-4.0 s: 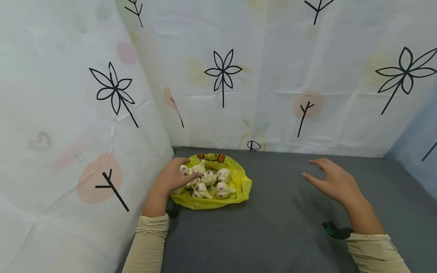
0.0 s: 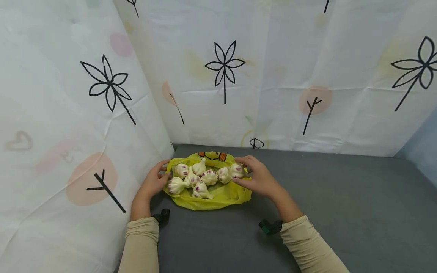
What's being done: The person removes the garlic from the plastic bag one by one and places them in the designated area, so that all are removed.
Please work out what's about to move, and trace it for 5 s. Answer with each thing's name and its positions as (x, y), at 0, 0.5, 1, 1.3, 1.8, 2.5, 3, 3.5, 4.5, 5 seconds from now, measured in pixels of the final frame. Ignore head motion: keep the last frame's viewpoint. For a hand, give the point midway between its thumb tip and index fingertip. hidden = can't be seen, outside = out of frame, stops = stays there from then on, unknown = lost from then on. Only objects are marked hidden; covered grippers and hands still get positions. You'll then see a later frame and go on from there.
white garlic bulb with purple marks: (236, 171) (267, 158) (290, 157) (307, 162) (330, 171) (344, 178) (347, 180) stops
right hand: (232, 172) (265, 158) (288, 156) (304, 162) (327, 170) (343, 176) stops

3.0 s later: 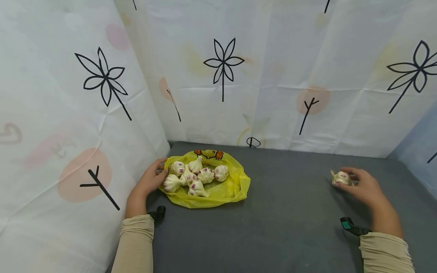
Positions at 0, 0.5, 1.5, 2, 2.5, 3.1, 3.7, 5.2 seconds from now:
right hand: (340, 177) (341, 178) (339, 178) (339, 176) (336, 173) (328, 170) (307, 170) (229, 164)

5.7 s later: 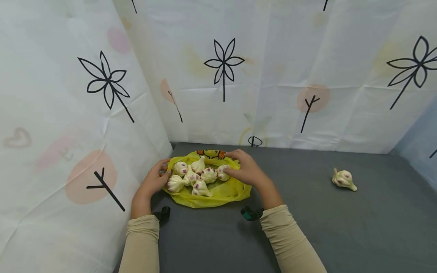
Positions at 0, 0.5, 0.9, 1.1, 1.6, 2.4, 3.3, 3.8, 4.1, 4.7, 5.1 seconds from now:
white garlic bulb with purple marks: (223, 173) (224, 172) (223, 172) (223, 172) (223, 171) (225, 165) (228, 162) (228, 161) (227, 160) (246, 157) (264, 162)
right hand: (223, 164) (219, 168) (219, 170) (219, 171) (220, 171) (223, 164) (225, 163) (226, 163) (225, 159) (245, 159) (264, 161)

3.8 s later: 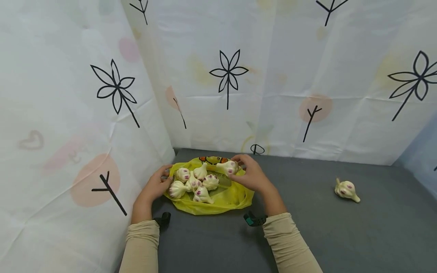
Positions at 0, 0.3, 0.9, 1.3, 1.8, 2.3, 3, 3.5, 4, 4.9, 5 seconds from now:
white garlic bulb with purple marks: (230, 168) (229, 167) (247, 164) (266, 169) (286, 176) (300, 175) (309, 179) (309, 181) (312, 185) stops
right hand: (228, 169) (227, 166) (247, 166) (266, 168) (286, 179) (300, 178) (309, 181) (310, 184) (309, 183) (304, 173) (299, 172)

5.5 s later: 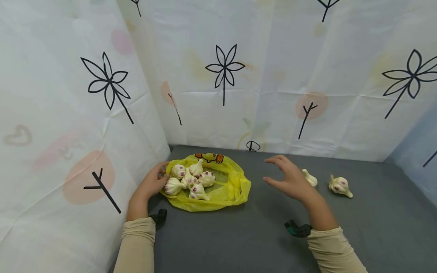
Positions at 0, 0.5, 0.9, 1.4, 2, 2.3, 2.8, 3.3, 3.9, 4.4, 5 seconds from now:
white garlic bulb with purple marks: (207, 179) (207, 179) (207, 179) (207, 179) (207, 178) (207, 179) (207, 181) (207, 181) (209, 180) (220, 174) (249, 172)
right hand: (264, 171) (236, 171) (218, 175) (211, 177) (207, 177) (207, 182) (207, 182) (207, 183) (210, 180) (221, 174) (250, 173)

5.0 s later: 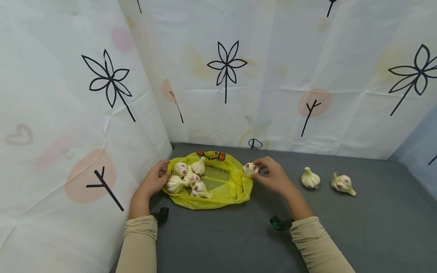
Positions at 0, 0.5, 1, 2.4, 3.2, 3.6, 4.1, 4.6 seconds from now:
white garlic bulb with purple marks: (251, 170) (266, 174) (276, 173) (280, 173) stops
right hand: (252, 171) (268, 176) (278, 173) (280, 174) (282, 174) (281, 172) (279, 170) (265, 170)

